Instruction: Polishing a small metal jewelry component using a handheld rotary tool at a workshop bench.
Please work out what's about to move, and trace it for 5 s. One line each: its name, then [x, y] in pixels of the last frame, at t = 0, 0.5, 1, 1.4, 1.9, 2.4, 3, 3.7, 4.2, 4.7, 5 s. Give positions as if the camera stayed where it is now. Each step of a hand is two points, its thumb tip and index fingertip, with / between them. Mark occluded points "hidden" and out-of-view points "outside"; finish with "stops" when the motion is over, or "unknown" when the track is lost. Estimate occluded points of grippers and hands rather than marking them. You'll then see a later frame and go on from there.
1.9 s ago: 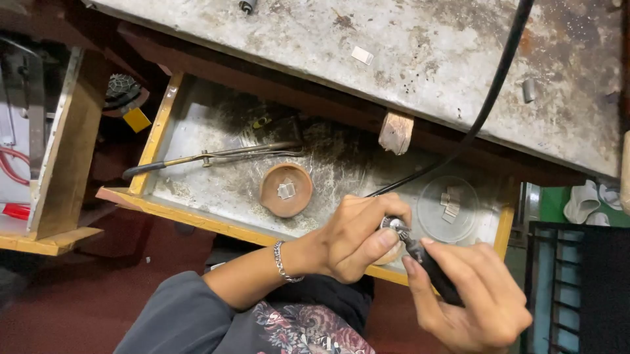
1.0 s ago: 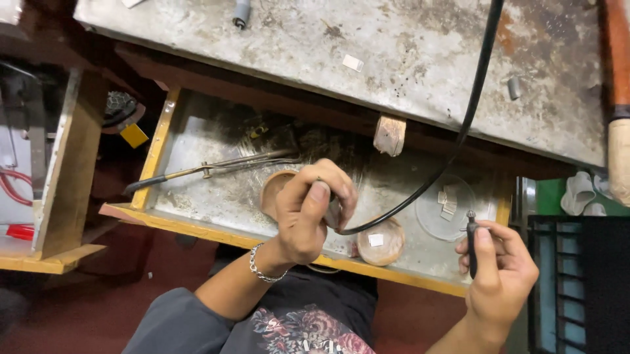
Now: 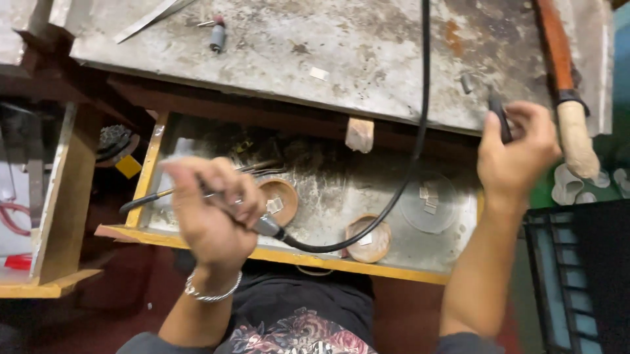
silver rotary tool handpiece: [234, 207] [257, 208] [298, 206] [308, 210] [315, 210] [331, 211] [314, 208] [293, 195] [403, 228] [561, 168] [459, 164]
black-handled chuck key: [499, 118] [496, 107] [365, 229] [355, 228] [364, 246] [384, 247] [509, 125] [490, 117] stops
left hand: [168, 172]/[221, 191] [209, 166]/[251, 188] [288, 203]/[319, 207] [299, 210]/[328, 213] [305, 210]/[331, 209] [324, 215]/[346, 210] [307, 190]/[326, 222] [235, 138]/[270, 173] [370, 190]/[396, 194] [322, 77]/[321, 65] [313, 79]/[315, 81]
right hand: [496, 114]/[508, 109] [494, 111]/[505, 100] [376, 239]/[385, 240] [363, 242]/[369, 242] [352, 266]/[384, 229] [379, 250]/[380, 249] [507, 108]/[511, 122] [285, 290]/[286, 258] [393, 230]/[418, 178] [545, 151]/[539, 165] [442, 163]/[437, 139]

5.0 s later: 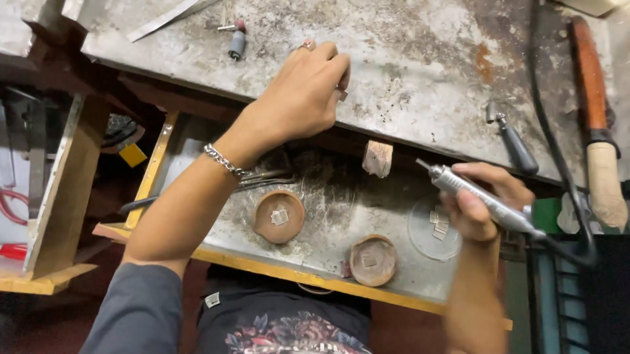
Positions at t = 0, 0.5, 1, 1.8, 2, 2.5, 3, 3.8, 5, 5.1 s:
silver rotary tool handpiece: [482, 200] [452, 181] [440, 181] [446, 178] [443, 177] [441, 177] [442, 176] [442, 178] [446, 173] [445, 174]
small rectangular metal piece: [343, 92] [364, 154] [361, 158] [373, 156] stops
left hand: [334, 93]/[336, 95] [362, 157]/[365, 149] [360, 162]/[365, 148] [369, 159]/[372, 153] [369, 160]/[372, 154] [370, 161]/[373, 155] stops
right hand: [464, 197]/[460, 169] [443, 173]/[433, 166] [430, 175]/[426, 168] [436, 171]/[435, 169] [431, 170]/[431, 168] [430, 171]/[431, 169] [432, 169]/[430, 167] [433, 169]/[431, 169] [438, 164]/[436, 165] [435, 164]/[432, 165]

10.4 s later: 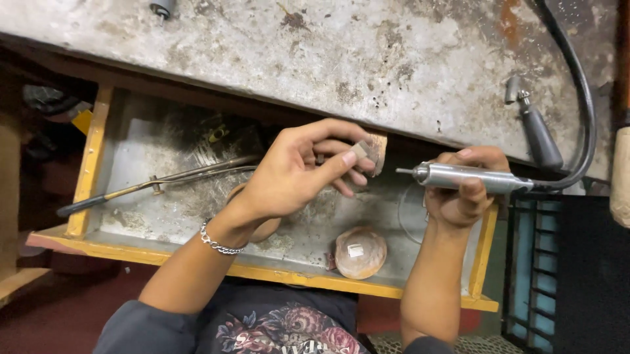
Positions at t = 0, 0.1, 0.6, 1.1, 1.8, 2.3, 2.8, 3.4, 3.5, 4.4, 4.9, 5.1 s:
silver rotary tool handpiece: [470, 178] [476, 175] [465, 164] [467, 167] [459, 165] [470, 164] [463, 168] stops
small rectangular metal piece: [359, 150] [363, 153] [364, 150] [377, 154] [371, 150] [365, 164] [369, 157] [373, 160] [372, 159] [374, 162] [378, 163] [380, 168]
left hand: [359, 158]/[371, 142] [360, 158]/[370, 153] [360, 158]/[366, 140] [374, 163]/[376, 143] [365, 157]/[370, 141] [359, 170]/[365, 156] [366, 161]/[366, 149] [368, 162]/[369, 151] [369, 162]/[369, 152] [365, 163]/[371, 154] [369, 162]/[376, 154] [374, 165]/[378, 159]
right hand: [473, 181]/[464, 161] [477, 186]/[468, 159] [445, 164]/[448, 142] [459, 153]/[447, 146] [453, 150]/[444, 144] [465, 151]/[455, 144] [454, 158]/[449, 150] [453, 161]/[450, 157] stops

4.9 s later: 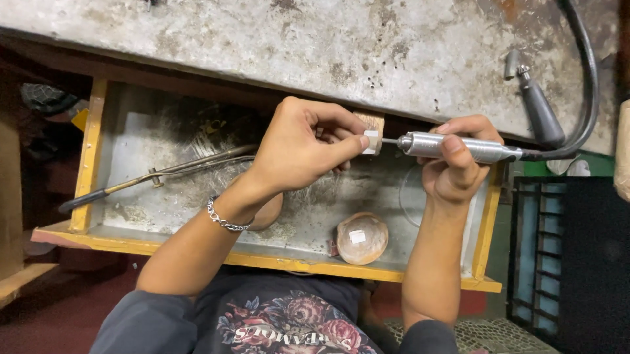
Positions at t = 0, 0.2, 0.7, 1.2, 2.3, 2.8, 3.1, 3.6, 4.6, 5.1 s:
left hand: [360, 140]/[367, 133] [366, 143]/[369, 138] [370, 140]/[366, 142] stops

